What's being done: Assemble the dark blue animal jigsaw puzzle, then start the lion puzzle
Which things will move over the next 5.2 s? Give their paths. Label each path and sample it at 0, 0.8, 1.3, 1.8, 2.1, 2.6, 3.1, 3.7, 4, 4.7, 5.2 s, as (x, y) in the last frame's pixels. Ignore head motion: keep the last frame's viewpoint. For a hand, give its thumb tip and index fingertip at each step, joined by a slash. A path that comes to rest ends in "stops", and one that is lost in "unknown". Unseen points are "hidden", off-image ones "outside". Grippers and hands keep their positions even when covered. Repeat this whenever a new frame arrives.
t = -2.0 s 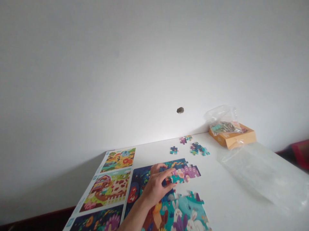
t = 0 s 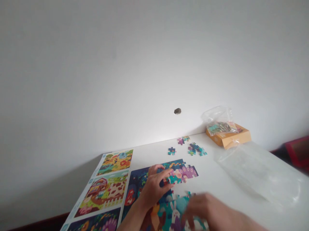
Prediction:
pink and teal puzzle piece: (175, 177) (175, 177) (175, 177) (175, 176) (175, 175) (175, 177) (188, 185) stops
left hand: (171, 184)/(172, 169) (171, 184)/(172, 169) (171, 184)/(172, 169) (171, 183)/(172, 168) (171, 183)/(172, 168) (171, 184)/(172, 168) (172, 186)/(174, 176) (181, 204)/(186, 190) stops
right hand: (187, 220)/(177, 197) (178, 185)/(175, 170) (178, 186)/(175, 169) (180, 184)/(176, 168) (180, 184)/(176, 169) (180, 185)/(176, 169) (195, 191)/(190, 177) (193, 198)/(191, 185) (193, 196)/(192, 187) (193, 188)/(190, 187) (188, 182)/(184, 178)

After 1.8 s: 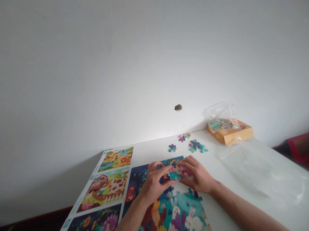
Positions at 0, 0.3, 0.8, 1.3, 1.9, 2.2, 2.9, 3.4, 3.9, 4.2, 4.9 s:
pink and teal puzzle piece: (175, 173) (176, 173) (175, 175) (189, 183) stops
purple puzzle piece: (182, 138) (182, 138) (182, 138) (182, 138) (182, 138) (182, 138) (182, 138) (182, 138) (182, 138) (181, 138) (183, 144)
left hand: (171, 180)/(172, 165) (171, 180)/(172, 166) (171, 181)/(173, 166) (173, 183)/(174, 173) (182, 201)/(186, 187) (182, 201)/(187, 186) (182, 200)/(186, 188) (182, 201)/(186, 188) (162, 170)/(165, 163) stops
right hand: (181, 181)/(176, 166) (181, 181)/(177, 166) (181, 183)/(177, 167) (196, 189)/(190, 175) (194, 195)/(191, 182) (193, 194)/(193, 185) (194, 185)/(191, 185) (189, 179)/(185, 175) (195, 154)/(192, 149) (185, 149)/(181, 142) (185, 149)/(182, 142)

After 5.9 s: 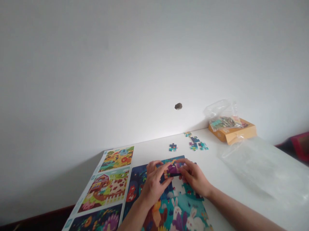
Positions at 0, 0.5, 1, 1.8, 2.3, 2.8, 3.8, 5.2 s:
purple puzzle piece: (174, 169) (173, 169) (171, 167) (178, 174) (177, 172) (195, 154) (202, 172) (201, 182)
left hand: (170, 176)/(171, 163) (168, 175)/(170, 162) (169, 173)/(167, 159) (172, 182)/(173, 170) (170, 177)/(174, 166) (168, 173)/(172, 169) (167, 171)/(170, 170) (180, 200)/(189, 192)
right hand: (179, 168)/(176, 163) (179, 171)/(180, 171) (190, 160)/(187, 157) (182, 180)/(177, 167) (181, 172)/(176, 162) (197, 151)/(198, 155) (202, 168)/(197, 164) (200, 177)/(203, 172)

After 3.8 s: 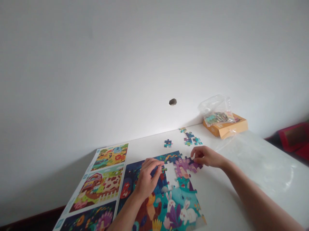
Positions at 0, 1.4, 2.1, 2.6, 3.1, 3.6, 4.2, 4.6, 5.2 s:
purple puzzle piece: (195, 166) (194, 175) stops
teal, navy and purple puzzle piece: (168, 143) (168, 143) (168, 143) (168, 143) (168, 143) (167, 143) (167, 163) (167, 166) (168, 169)
left hand: (161, 167)/(164, 165) (174, 194)/(183, 185) (174, 193)/(183, 185) (175, 193)/(183, 185) (162, 170)/(170, 169) (158, 168)/(167, 167) (163, 171)/(162, 153) (164, 172)/(164, 157) (166, 176)/(167, 164)
right hand: (196, 162)/(191, 159) (194, 171)/(197, 166) (193, 171)/(196, 167) (191, 171)/(195, 168) (188, 151)/(186, 145) (170, 144)/(171, 138) (172, 161)/(172, 156) (172, 174)/(167, 160) (174, 178)/(169, 164)

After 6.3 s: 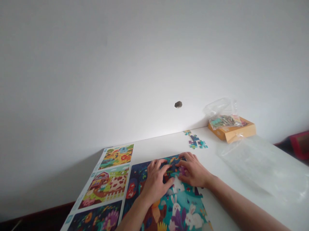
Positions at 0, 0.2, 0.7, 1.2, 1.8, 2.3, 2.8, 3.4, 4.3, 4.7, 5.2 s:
green, teal and purple puzzle piece: (193, 144) (193, 144) (193, 144) (193, 144) (193, 144) (193, 144) (190, 147) (188, 149) (190, 149) (190, 149) (187, 150)
right hand: (181, 178)/(177, 167) (180, 177)/(177, 168) (180, 177)/(176, 167) (180, 176)/(176, 168) (191, 154)/(188, 148) (196, 149)/(195, 145) (193, 151)/(190, 146) (194, 150)/(190, 149) (190, 151)/(190, 147) (191, 151)/(190, 146) (189, 152)/(188, 146)

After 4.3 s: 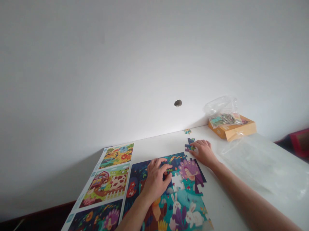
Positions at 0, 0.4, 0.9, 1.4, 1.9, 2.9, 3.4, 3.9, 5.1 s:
green, teal and purple puzzle piece: (190, 148) (190, 148) (187, 149) (172, 168) (173, 167) (172, 168) (173, 168) (178, 180) (178, 184)
left hand: (168, 173)/(173, 168) (168, 173)/(173, 168) (169, 174)/(173, 166) (170, 172)/(172, 165) (169, 173)/(172, 160) (169, 173)/(169, 159) (169, 173)/(170, 161) (173, 188)/(174, 173) (165, 172)/(171, 171)
right hand: (190, 150)/(190, 146) (191, 149)/(190, 145) (189, 151)/(188, 145) (177, 171)/(170, 162) (175, 168)/(173, 160) (177, 174)/(172, 159) (179, 174)/(173, 159) (184, 189)/(179, 173) (183, 179)/(181, 175)

